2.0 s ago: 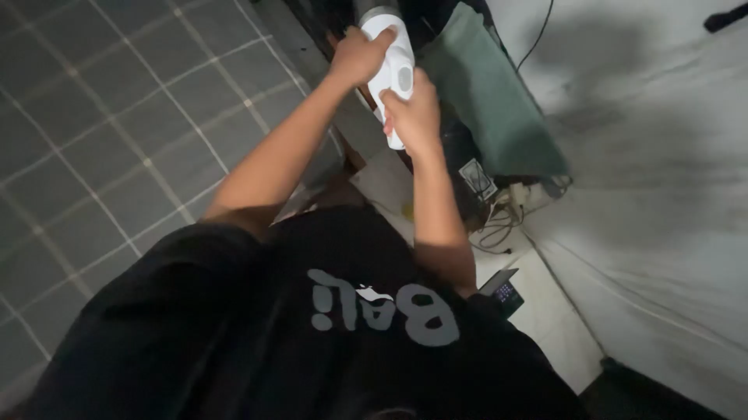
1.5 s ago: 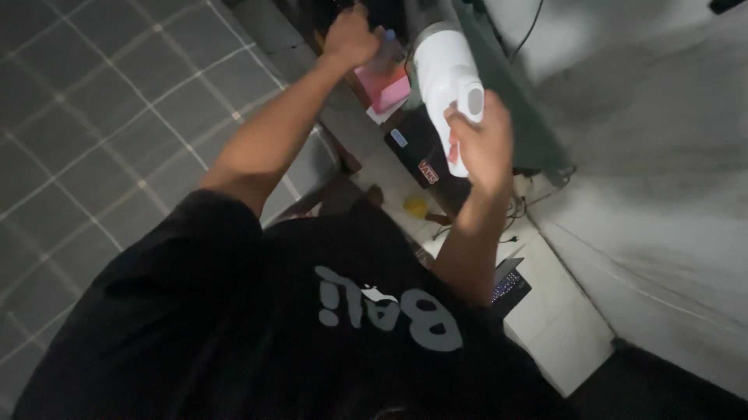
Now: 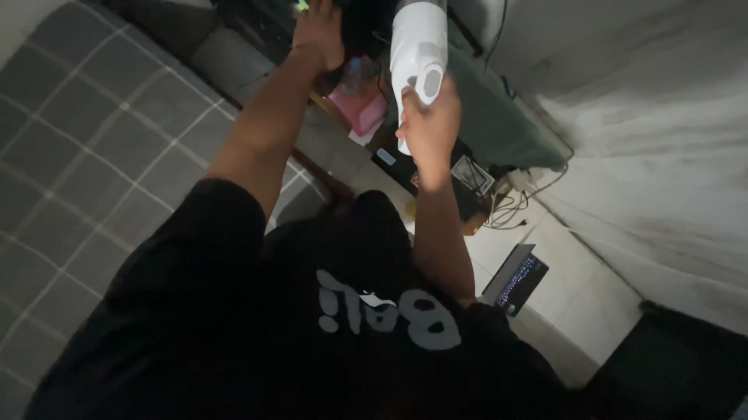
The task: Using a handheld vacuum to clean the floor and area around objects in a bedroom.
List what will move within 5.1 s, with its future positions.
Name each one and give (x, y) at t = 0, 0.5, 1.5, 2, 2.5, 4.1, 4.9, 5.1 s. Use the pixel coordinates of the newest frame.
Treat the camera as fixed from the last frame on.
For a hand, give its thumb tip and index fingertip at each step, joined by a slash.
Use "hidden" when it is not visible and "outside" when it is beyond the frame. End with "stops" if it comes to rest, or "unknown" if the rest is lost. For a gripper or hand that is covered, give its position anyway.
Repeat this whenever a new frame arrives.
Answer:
white handheld vacuum: (420, 26) (431, 7) outside outside outside outside outside outside
right hand: (409, 86)/(416, 78) (418, 53)/(427, 44) (416, 24)/(427, 15) (416, 27)/(428, 17) (414, 33)/(429, 21) (466, 28)/(470, 18) (466, 19)/(469, 12) (463, 17)/(467, 19)

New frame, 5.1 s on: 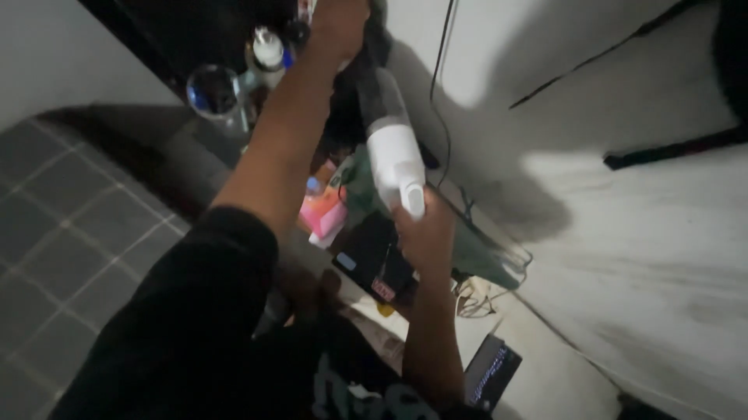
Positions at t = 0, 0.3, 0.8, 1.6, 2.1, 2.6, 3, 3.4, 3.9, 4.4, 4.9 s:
white handheld vacuum: (392, 142) (389, 138) (389, 140) (387, 129) (383, 135) (371, 149) (367, 189) (339, 232) (301, 316) (245, 371) (214, 380)
stack of blue PS4 game cases: (305, 9) (305, 9) outside (322, 4) (322, 3) (284, 63) (184, 284) (181, 353) (206, 329) (197, 313) (186, 319)
left hand: (356, 19)/(356, 9) (364, 7)/outside (348, 11)/outside (343, 19)/(350, 4) (345, 16)/(354, 3) (318, 26)/outside (277, 146)/(246, 127) (243, 224)/(213, 225) (194, 289)/(194, 295) (190, 312)/(202, 309) (188, 325)/(193, 321)
right hand: (394, 201)/(400, 197) (392, 197)/(399, 191) (393, 194)/(394, 189) (388, 186)/(390, 178) (376, 186)/(380, 181) (362, 206)/(366, 199) (354, 235)/(361, 235) (325, 281)/(333, 274) (296, 364)/(305, 359) (248, 417)/(260, 409) outside

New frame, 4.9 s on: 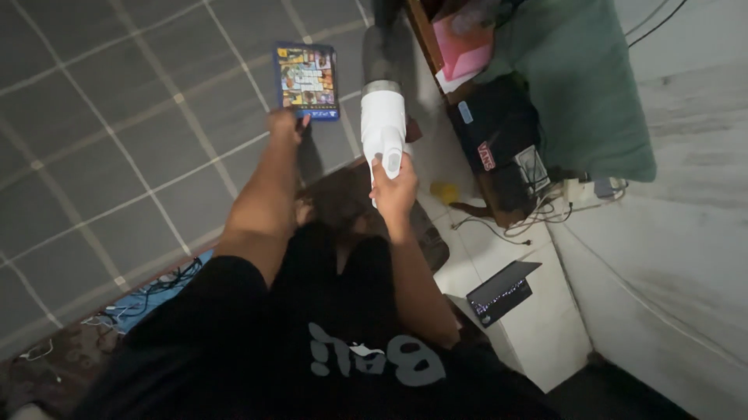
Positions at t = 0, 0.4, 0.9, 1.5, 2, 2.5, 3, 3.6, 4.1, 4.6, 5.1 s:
white handheld vacuum: (383, 107) (406, 116) (498, 85) (656, 68) (698, 28) outside outside outside outside outside outside
left hand: (291, 102)/(293, 102) (299, 94)/(281, 96) (434, 60)/(431, 60) (552, 46)/(542, 28) (585, 16)/(581, 22) outside outside outside outside outside outside
right hand: (374, 159)/(379, 160) (393, 165)/(397, 165) (475, 145)/(478, 143) (616, 128)/(618, 128) (649, 92)/(647, 91) (653, 25)/(656, 19) (665, 17)/(677, 6) outside outside outside outside

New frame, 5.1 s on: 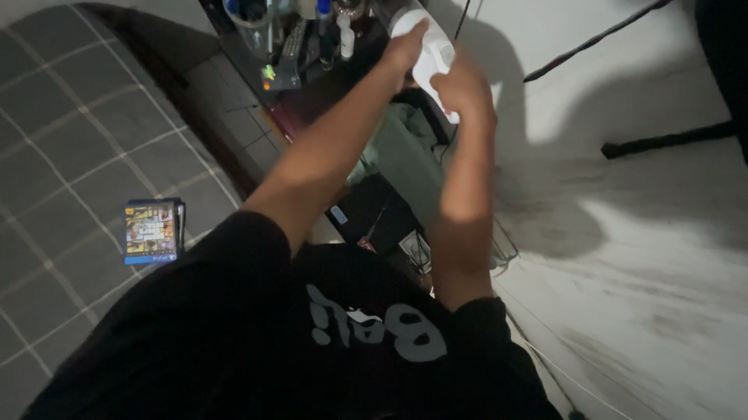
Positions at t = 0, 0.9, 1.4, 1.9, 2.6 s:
white handheld vacuum: (415, 29) (416, 48) (408, 47) (407, 48) (399, 57)
left hand: (427, 20)/(436, 40) (424, 39)/(428, 65) (415, 40)/(418, 65) (411, 44)/(419, 63) (407, 45)/(416, 58)
right hand: (437, 78)/(445, 54) (432, 100)/(440, 81) (418, 98)/(429, 83) (415, 100)/(426, 83) (396, 102)/(413, 95)

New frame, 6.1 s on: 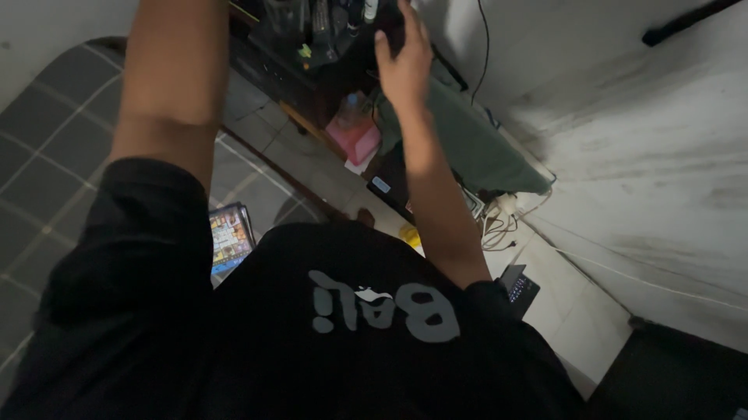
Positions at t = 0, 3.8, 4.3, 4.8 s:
white handheld vacuum: hidden hidden (327, 81) (332, 140)

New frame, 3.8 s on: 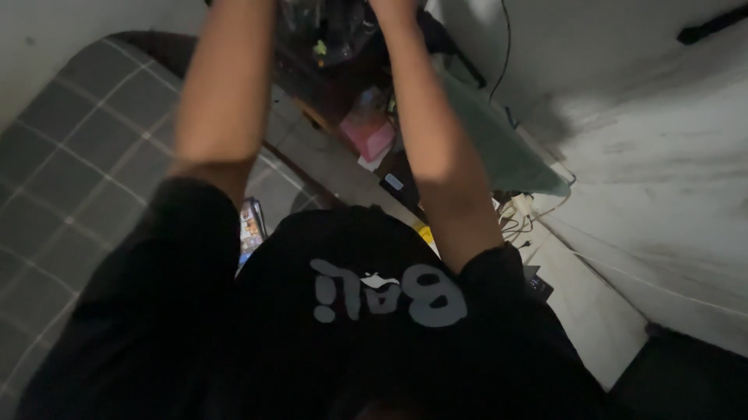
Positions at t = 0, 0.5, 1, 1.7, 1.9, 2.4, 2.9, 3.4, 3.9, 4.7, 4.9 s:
white handheld vacuum: hidden (342, 74) (345, 133) (331, 161) (339, 174) (346, 178) (345, 185) (361, 170) (366, 163) stops

